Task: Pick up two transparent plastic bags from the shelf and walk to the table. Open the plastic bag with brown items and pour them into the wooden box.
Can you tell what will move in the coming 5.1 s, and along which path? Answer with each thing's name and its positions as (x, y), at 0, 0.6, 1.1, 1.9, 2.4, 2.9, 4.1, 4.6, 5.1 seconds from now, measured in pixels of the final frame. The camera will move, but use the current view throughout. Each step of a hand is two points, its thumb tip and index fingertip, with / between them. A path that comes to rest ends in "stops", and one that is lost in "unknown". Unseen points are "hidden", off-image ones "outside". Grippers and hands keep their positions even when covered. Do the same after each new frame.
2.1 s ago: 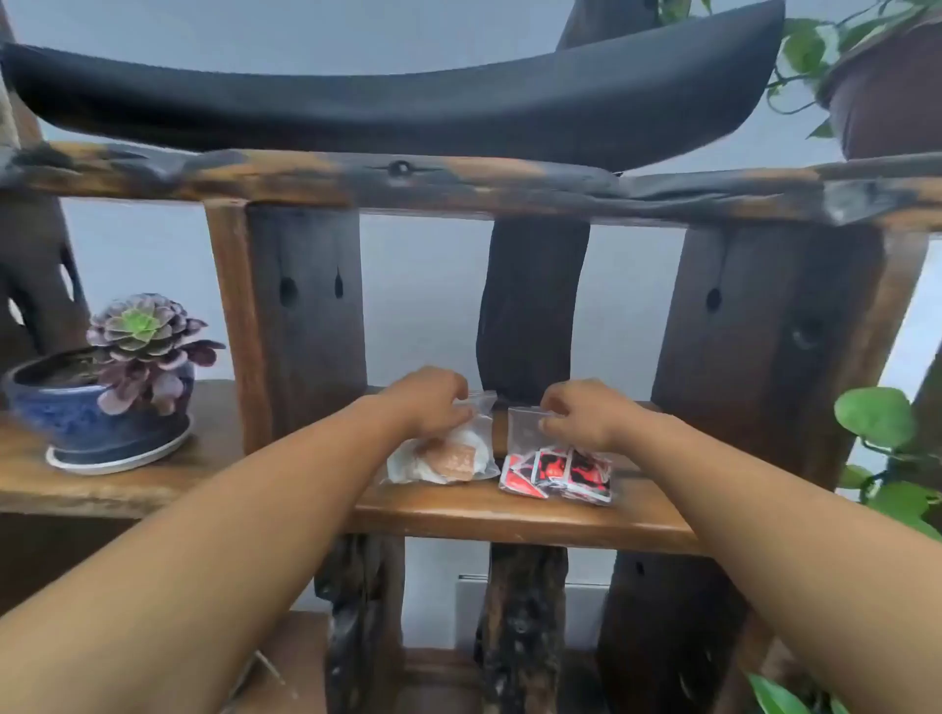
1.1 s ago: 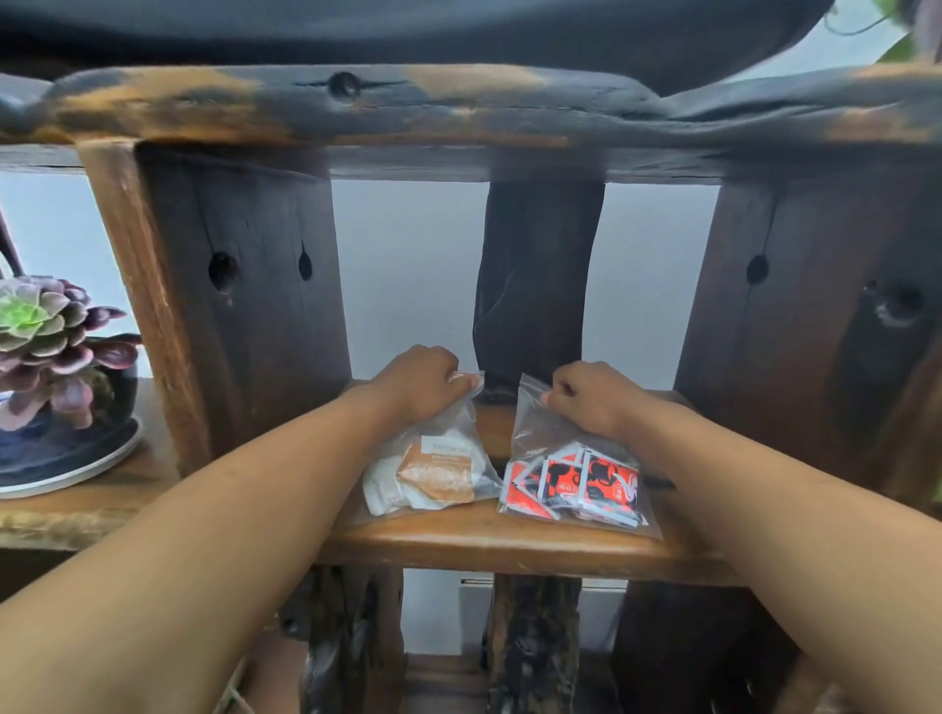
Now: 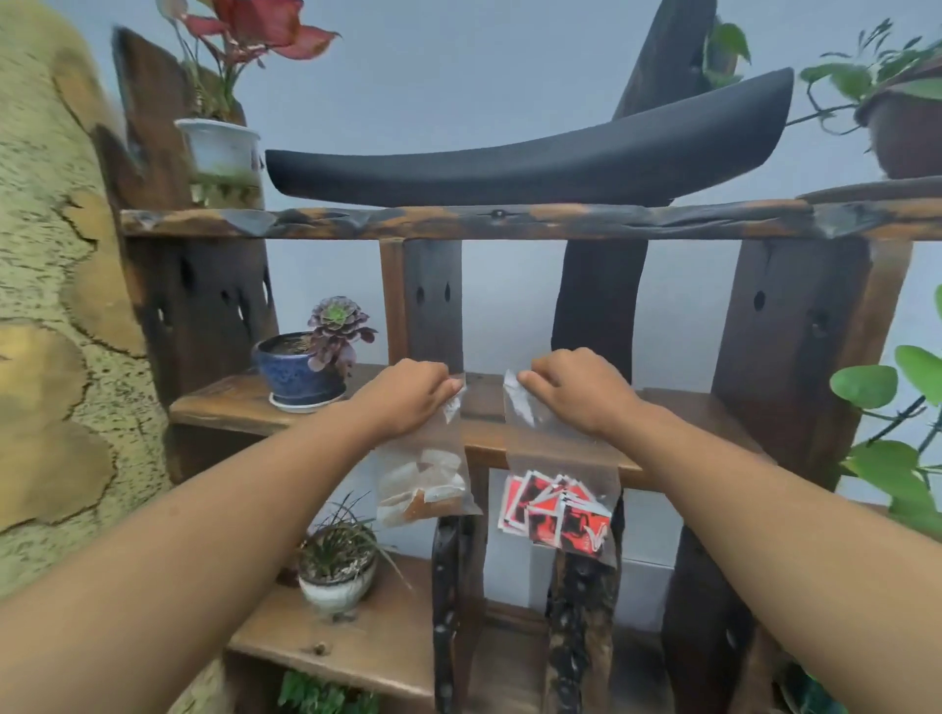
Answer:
clear zip bag for brown and white sachets: (424, 461) outside hidden hidden hidden hidden hidden hidden hidden
clear zip bag for red packets: (559, 471) (177, 652) hidden hidden hidden hidden hidden hidden hidden
bunch of brown and white sachets: (422, 489) outside hidden hidden hidden hidden hidden hidden hidden
bunch of red packets: (555, 512) (187, 693) hidden hidden hidden hidden hidden hidden hidden
left hand: (461, 379)/(437, 401) outside unknown
right hand: (518, 372)/(537, 400) (27, 593)/(116, 604) unknown

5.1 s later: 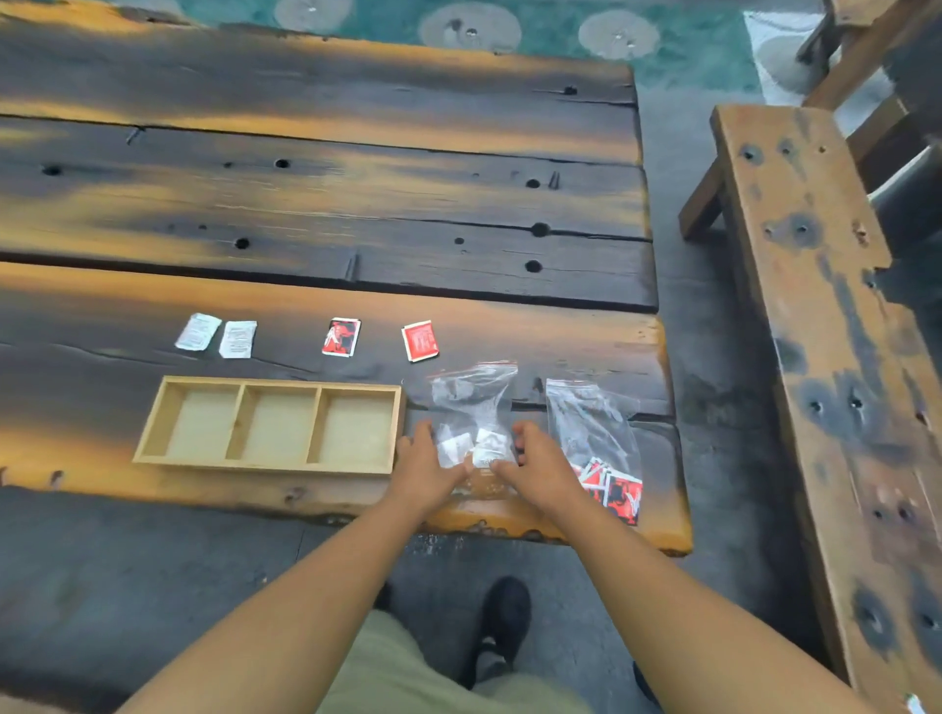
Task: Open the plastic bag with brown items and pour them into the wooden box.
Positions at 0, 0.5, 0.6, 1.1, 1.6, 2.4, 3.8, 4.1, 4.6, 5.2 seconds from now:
clear zip bag for brown and white sachets: (474, 420) (471, 422) (435, 411) (196, 390) (149, 384) (87, 405) (32, 446) (67, 402) (8, 390) outside
bunch of brown and white sachets: (474, 449) (462, 454) (424, 444) (190, 427) (147, 433) (84, 432) (17, 488) (62, 411) (3, 443) outside
left hand: (476, 464)/(442, 429) (445, 441)/(445, 407) (409, 428)/(415, 387) (186, 406)/(196, 369) (144, 406)/(149, 343) (57, 382)/(53, 368) (58, 389)/(31, 413) (46, 383)/(18, 403) outside/(33, 339) outside
right hand: (488, 464)/(509, 436) (479, 447)/(497, 433) (444, 440)/(455, 429) (202, 413)/(217, 395) (158, 286)/(182, 260) (97, 381)/(91, 394) (78, 387)/(28, 405) (130, 388)/(112, 405) (74, 358)/(25, 379) outside

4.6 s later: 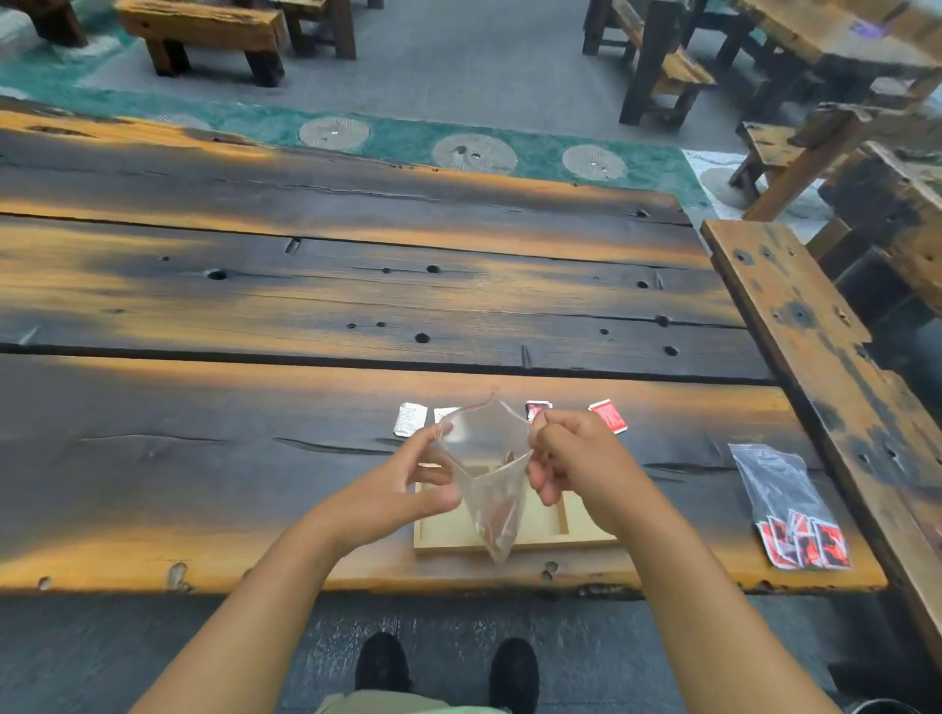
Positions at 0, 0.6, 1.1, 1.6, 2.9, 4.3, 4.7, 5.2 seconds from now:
clear zip bag for brown and white sachets: (490, 471) (526, 390) (498, 378) (448, 463) (454, 521) (459, 512) (497, 479) (518, 482)
bunch of brown and white sachets: (499, 518) (529, 486) (491, 460) (464, 516) (459, 546) hidden hidden hidden
left hand: (469, 492)/(466, 427) (553, 422)/(510, 306) (520, 325)/(524, 290) (452, 367)/(487, 388) (444, 471)/(483, 495) (429, 420)/(451, 437) (485, 390)/(491, 394) (478, 372)/(490, 384)
right hand: (537, 440)/(535, 459) (608, 335)/(604, 348) (584, 319)/(541, 325) (475, 496)/(452, 478) (475, 534)/(457, 535) (487, 584)/(477, 560) (528, 466)/(533, 437) (574, 383)/(568, 396)

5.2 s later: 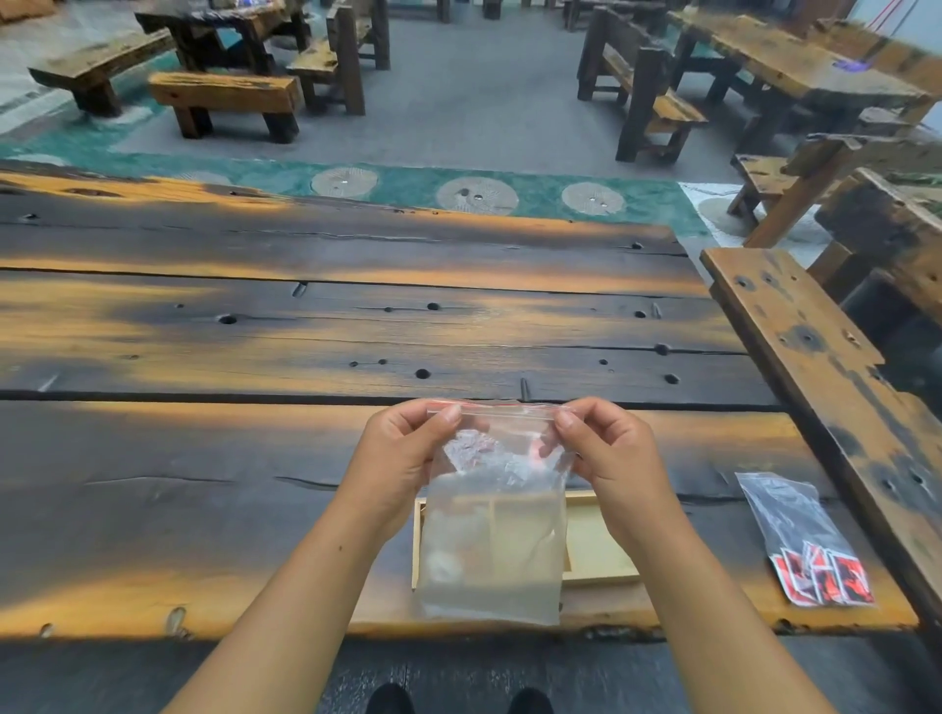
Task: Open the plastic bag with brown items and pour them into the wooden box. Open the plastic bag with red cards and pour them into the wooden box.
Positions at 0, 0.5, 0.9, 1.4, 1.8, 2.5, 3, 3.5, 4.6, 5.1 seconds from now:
clear zip bag for brown and white sachets: (495, 512) (535, 541) (678, 524) (719, 535) (695, 531) (702, 523) (696, 531) stops
clear zip bag for red packets: (802, 539) (802, 539) (802, 539) (802, 539) (802, 539) (802, 539) (805, 532) (821, 494) (601, 504) (624, 532)
bunch of red packets: (821, 577) (821, 577) (821, 577) (821, 577) (821, 577) (821, 577) (832, 567) (837, 523) (594, 551) (597, 566)
left hand: (462, 405)/(475, 417) (508, 437)/(511, 442) (634, 426)/(633, 438) (681, 460)/(685, 464) (641, 471)/(644, 468) (698, 484)/(698, 471) (796, 520)/(780, 520) (795, 486)/(798, 483) (577, 475)/(590, 470) (599, 516)/(607, 514)
right hand: (559, 413)/(553, 426) (597, 449)/(590, 462) (721, 548)/(701, 538) (767, 598)/(777, 607) (743, 570)/(766, 581) (802, 525)/(821, 547) (828, 529)/(836, 530) (841, 502)/(834, 507) (627, 445)/(612, 437) (671, 514)/(676, 519)

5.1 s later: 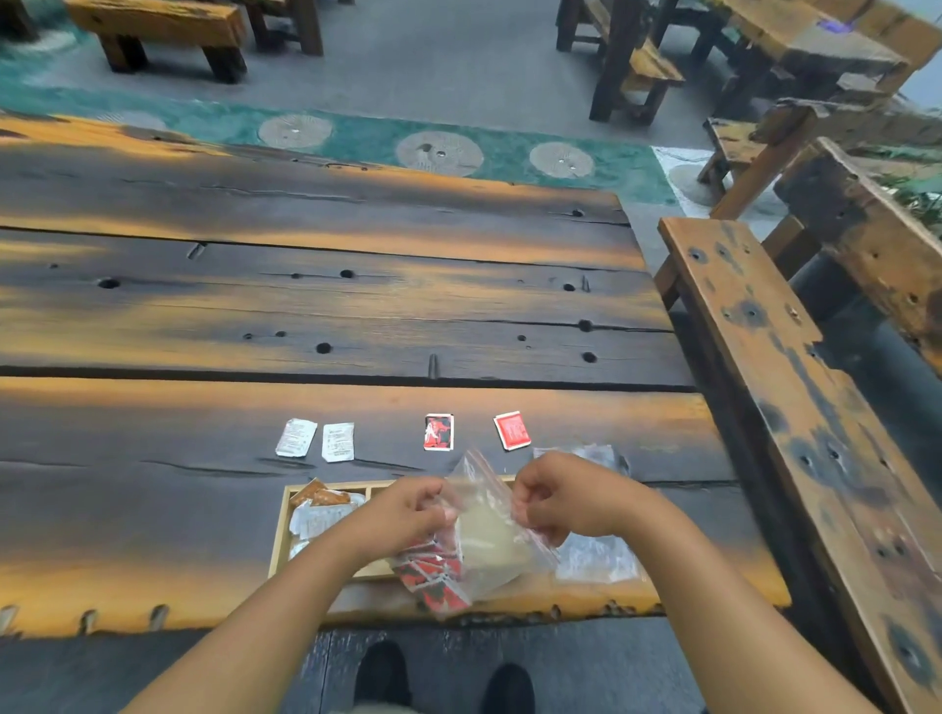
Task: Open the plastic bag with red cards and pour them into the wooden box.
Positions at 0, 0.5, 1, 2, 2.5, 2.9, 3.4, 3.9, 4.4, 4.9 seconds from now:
clear zip bag for red packets: (474, 533) (512, 530) (488, 526) (474, 499) (492, 507) (493, 492) (493, 496) (489, 537) (483, 573) (482, 563)
bunch of red packets: (433, 573) (510, 560) (487, 566) (469, 511) (487, 525) (485, 546) (498, 551) (486, 584) (479, 612) (472, 566)
left hand: (455, 514)/(463, 513) (469, 481)/(466, 493) (499, 480)/(490, 501) (426, 474)/(409, 493) (489, 556)/(464, 435) (485, 499)/(479, 507) (505, 477)/(486, 489) (481, 505)/(497, 479) (478, 539)/(507, 558) (461, 514)/(503, 533)
right hand: (524, 514)/(524, 522) (505, 513)/(516, 523) (485, 513)/(505, 527) (539, 478)/(549, 497) (531, 457)/(522, 478) (526, 424)/(516, 455) (483, 585)/(490, 510) (498, 583)/(491, 563) (495, 594)/(487, 610) (504, 582)/(493, 596)

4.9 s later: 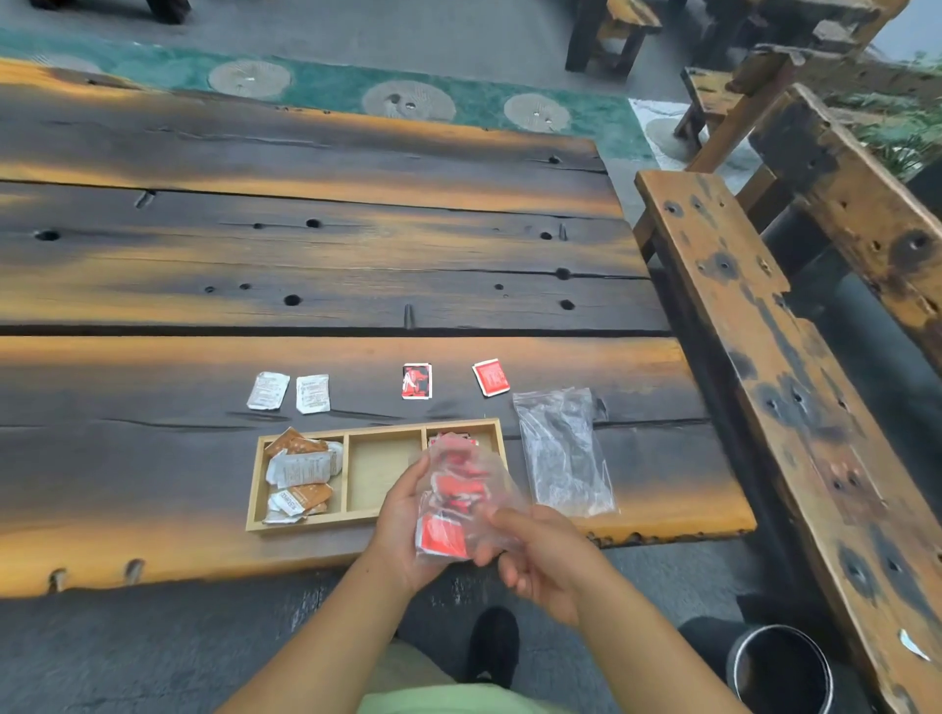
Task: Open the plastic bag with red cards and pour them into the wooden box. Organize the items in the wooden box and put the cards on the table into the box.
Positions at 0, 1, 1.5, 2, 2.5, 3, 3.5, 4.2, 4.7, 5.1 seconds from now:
clear zip bag for brown and white sachets: (562, 452) (562, 452) (562, 452) (595, 441) (610, 437) (642, 444) (652, 447) (648, 456) stops
clear zip bag for red packets: (464, 498) (474, 490) (502, 472) (581, 457) (573, 456) (618, 460) (639, 458) (651, 462) stops
bunch of red packets: (453, 504) (474, 454) (474, 454) (474, 454) (474, 454) (474, 454) (474, 454) (474, 454) (472, 452) (464, 460)
left hand: (440, 451)/(484, 468) (440, 448)/(472, 454) (475, 417)/(481, 413) (562, 410)/(563, 408) (556, 462)/(533, 439) (596, 446)/(594, 441) (620, 445)/(602, 437) (573, 455)/(576, 448) (469, 472)/(473, 438) (454, 505)/(469, 464)
right hand: (486, 511)/(475, 526) (499, 520)/(493, 522) (527, 510)/(525, 509) (617, 475)/(624, 485) (607, 446)/(614, 454) (645, 461)/(653, 469) (669, 463)/(683, 468) (604, 453)/(603, 447) (504, 484)/(482, 450) (498, 489)/(469, 456)

